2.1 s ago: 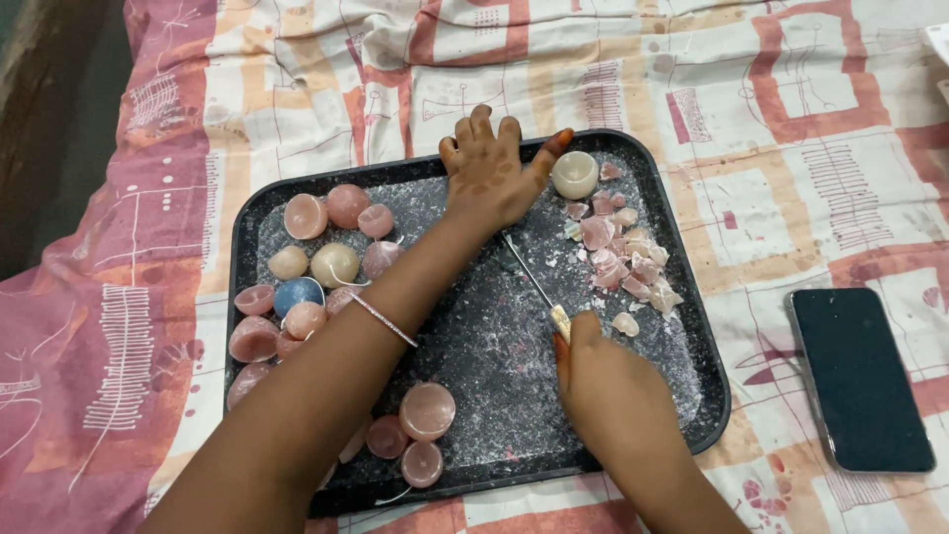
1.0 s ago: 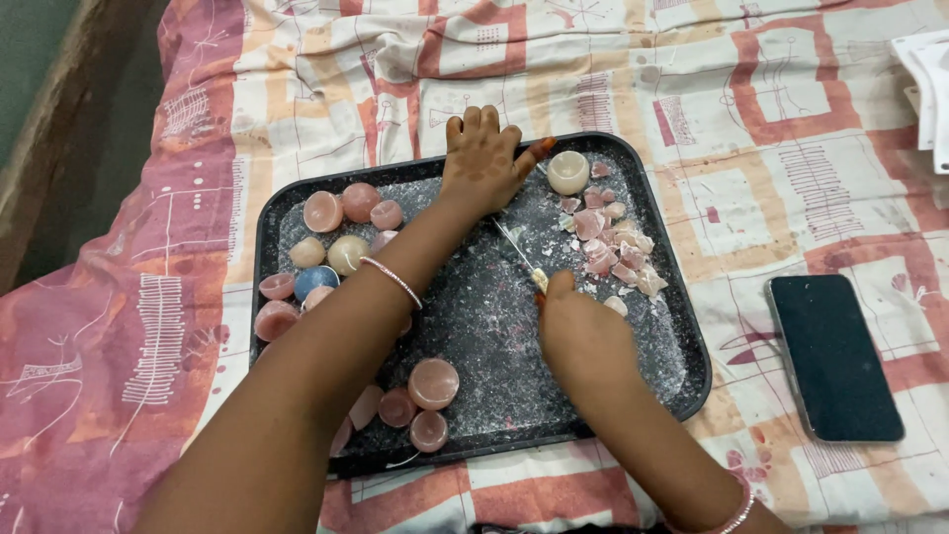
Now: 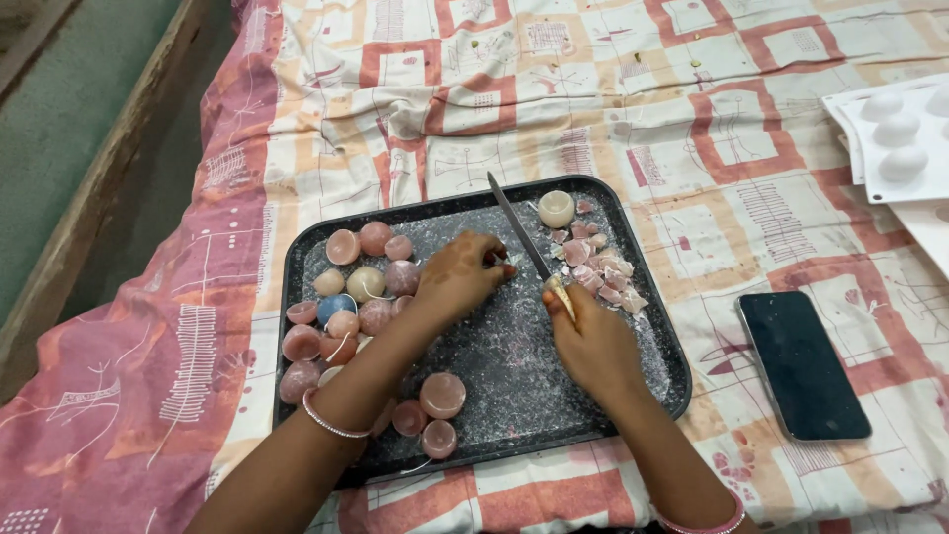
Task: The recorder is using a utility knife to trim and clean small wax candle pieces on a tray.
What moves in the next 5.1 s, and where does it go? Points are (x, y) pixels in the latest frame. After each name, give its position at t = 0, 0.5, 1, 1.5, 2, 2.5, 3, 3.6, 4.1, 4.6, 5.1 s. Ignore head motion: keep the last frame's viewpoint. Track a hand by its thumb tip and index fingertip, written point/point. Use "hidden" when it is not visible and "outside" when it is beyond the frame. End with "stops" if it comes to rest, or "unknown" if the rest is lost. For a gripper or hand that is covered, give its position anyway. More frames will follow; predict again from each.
knife with cream handle: (537, 258) (570, 241) (563, 261) (552, 274) (549, 281) (559, 268) (560, 263) (558, 274) (557, 276) (550, 271) (549, 276)
left hand: (513, 269)/(500, 256) (533, 293)/(537, 278) (527, 275)/(542, 269) (530, 274)/(538, 285) (528, 276)/(536, 287) (524, 266)/(538, 262) (533, 282)/(548, 267) (537, 299)/(547, 284) (543, 304)/(553, 293) stops
right hand: (549, 294)/(562, 309) (569, 290)/(566, 270) (565, 291)/(572, 288) (535, 305)/(573, 302) (530, 307)/(573, 315) (537, 291)/(570, 292) (535, 298)/(572, 295) (533, 304)/(576, 307) (543, 313)/(574, 306) (529, 305)/(572, 303) (542, 311)/(570, 307)

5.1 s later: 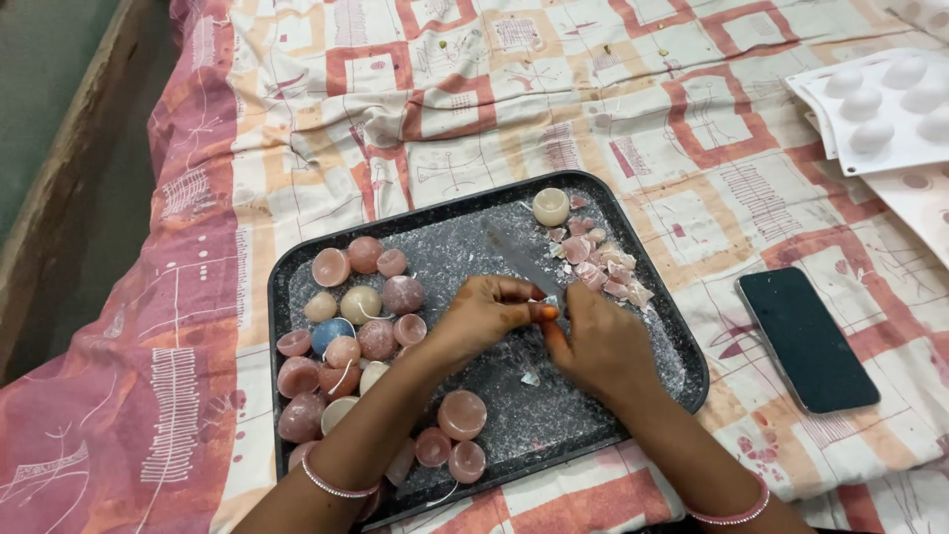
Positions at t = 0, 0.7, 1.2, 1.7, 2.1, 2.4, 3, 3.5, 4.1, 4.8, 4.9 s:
knife with cream handle: (546, 282) (541, 280) (578, 269) (575, 268) (571, 278) (563, 278) (544, 292) (536, 287) (545, 285) stops
left hand: (547, 309)/(551, 305) (536, 289)/(548, 296) (527, 280)/(542, 278) (527, 284)/(543, 271) (535, 291)/(551, 277) (533, 286)/(548, 282) (529, 299)/(539, 303) (528, 292)/(539, 294) (526, 283)/(539, 290) (530, 292)/(539, 298) (532, 294)/(539, 300)
right hand: (543, 318)/(571, 311) (540, 308)/(569, 313) (591, 280)/(595, 302) (549, 301)/(605, 300) (547, 304)/(599, 315) (539, 311)/(590, 314) (542, 311)/(571, 311) (540, 316)/(564, 309) (532, 308)/(572, 320) (540, 311)/(578, 317) (538, 314)/(574, 320)

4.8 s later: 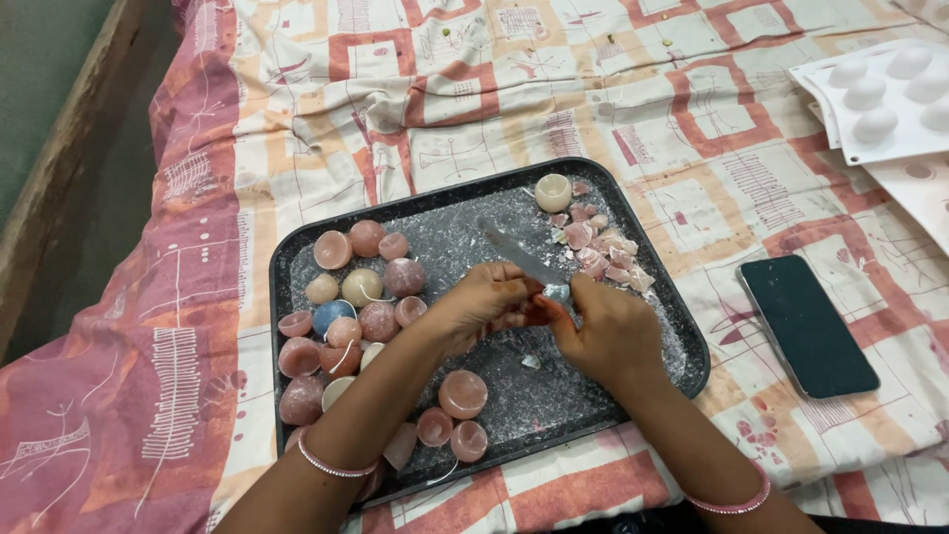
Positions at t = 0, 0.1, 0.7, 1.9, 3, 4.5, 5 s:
knife with cream handle: (549, 276) (547, 279) (543, 272) (572, 275) (620, 277) (584, 289) (553, 297)
small blue wax piece: (556, 292) (556, 297) (555, 288) (566, 274) stops
small pink round candle: (393, 246) (393, 246) (393, 246) (393, 246) (393, 246) (515, 285) (525, 282)
left hand: (533, 281)/(541, 288) (535, 283)/(542, 290) (530, 276)/(539, 283) (446, 215)/(483, 234) (460, 214)/(483, 240) (512, 279)/(501, 260) (531, 295)/(506, 275)
right hand: (543, 299)/(580, 306) (541, 302)/(577, 309) (536, 296)/(576, 311) (597, 290)/(593, 279) (642, 321)/(642, 285) (601, 345)/(617, 319) (568, 357)/(569, 304)

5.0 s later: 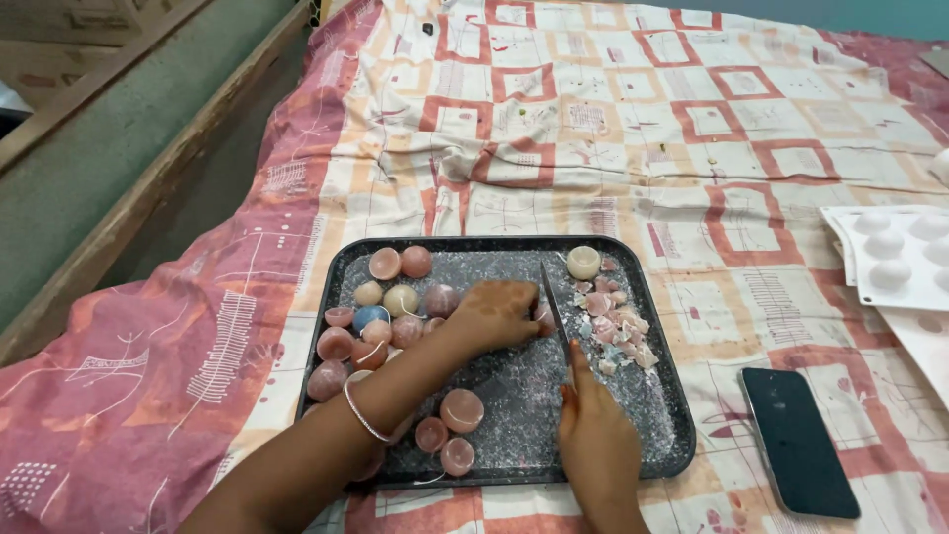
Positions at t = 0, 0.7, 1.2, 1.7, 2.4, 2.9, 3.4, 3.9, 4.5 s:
knife with cream handle: (564, 334) (558, 330) (560, 331) (559, 330) (558, 335) (558, 336) (551, 334) (548, 337) (542, 339)
left hand: (545, 330)/(528, 309) (597, 244)/(563, 231) (592, 245)/(562, 228) (598, 236)/(554, 230) (595, 230)/(552, 232) (594, 231)/(548, 232) (602, 238)/(546, 234) (596, 243)/(544, 237) (591, 240)/(543, 233)
right hand: (565, 389)/(576, 344) (562, 393)/(569, 340) (563, 388)/(571, 339) (562, 395)/(567, 337) (562, 369)/(582, 383) (563, 370)/(579, 385) (560, 368)/(570, 384) (554, 372)/(572, 387) (549, 374)/(569, 387)

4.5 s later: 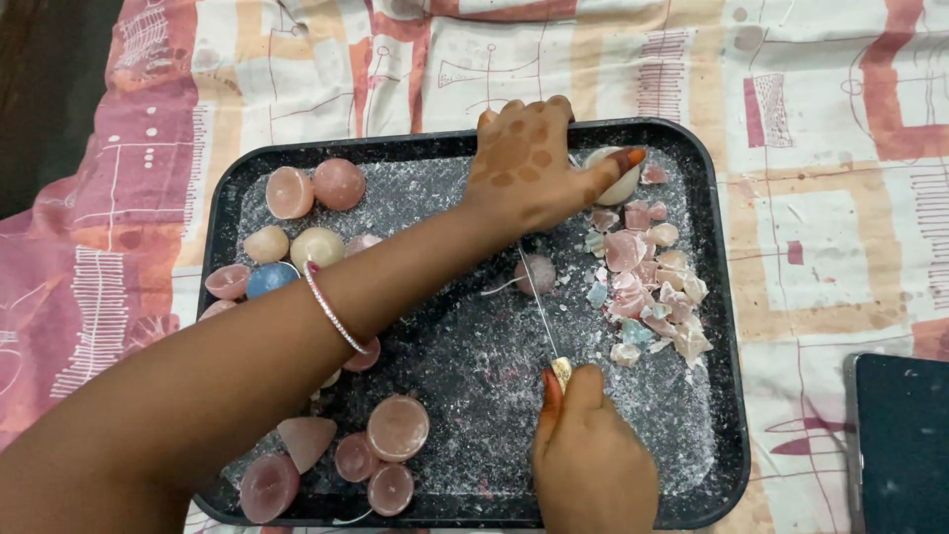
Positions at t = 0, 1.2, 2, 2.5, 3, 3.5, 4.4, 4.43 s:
knife with cream handle: (546, 323) (552, 316) (574, 320) (595, 319) (582, 318) (567, 314) (552, 326) (552, 327)
small pink round candle: (534, 274) (534, 274) (534, 274) (534, 274) (535, 279) (516, 281) (507, 255) (508, 256)
left hand: (643, 161)/(564, 136) (643, 161)/(575, 135) (649, 131)/(654, 129) (537, 113)/(528, 77) (520, 304)/(561, 280) (533, 319)/(513, 261) (525, 292)/(509, 224) (524, 292)/(509, 226)
right hand: (550, 382)/(579, 399) (559, 372)/(588, 392) (573, 383)/(596, 399) (593, 386)/(601, 399) (574, 385)/(584, 393) (568, 383)/(583, 390) (552, 382)/(576, 393) (552, 382)/(577, 394)

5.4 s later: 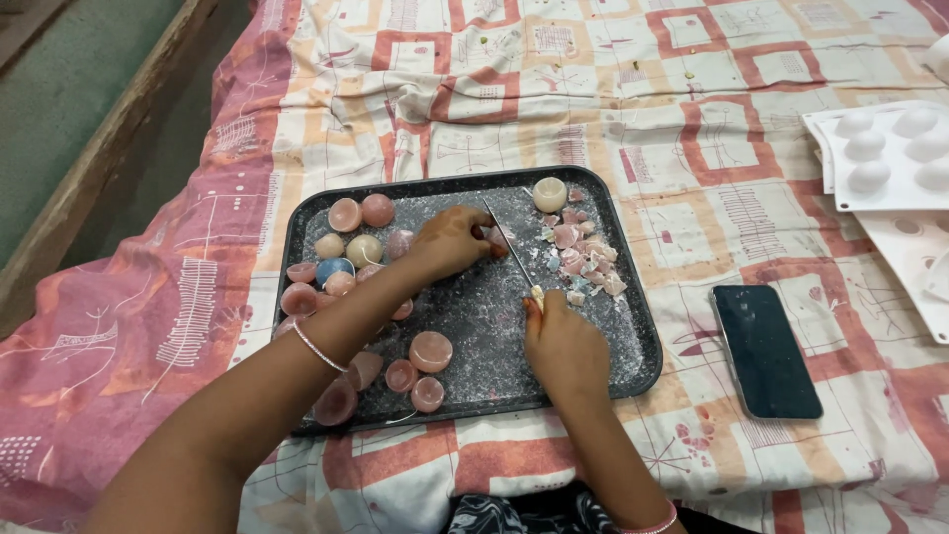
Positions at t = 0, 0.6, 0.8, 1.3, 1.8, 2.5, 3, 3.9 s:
left hand: (504, 256)/(491, 231) (515, 157)/(494, 146) (535, 160)/(515, 166) (549, 171)/(508, 178) (548, 174)/(509, 190) (558, 172)/(512, 182) (550, 170)/(514, 181) (563, 181)/(519, 185)

